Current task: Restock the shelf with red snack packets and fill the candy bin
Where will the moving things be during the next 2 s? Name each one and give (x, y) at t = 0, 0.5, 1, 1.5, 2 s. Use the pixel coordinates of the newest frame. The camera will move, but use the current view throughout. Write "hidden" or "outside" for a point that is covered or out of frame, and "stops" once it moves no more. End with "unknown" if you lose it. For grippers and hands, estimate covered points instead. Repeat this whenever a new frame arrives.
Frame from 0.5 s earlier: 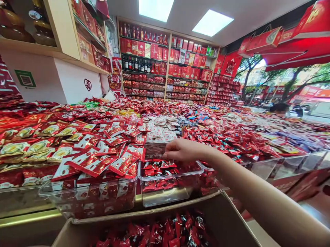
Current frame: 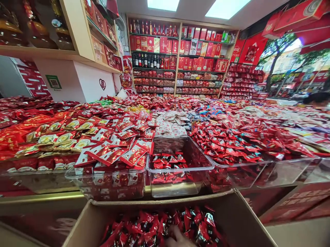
red and black candy packet: hidden (168, 230) (174, 227) (172, 221) (174, 220)

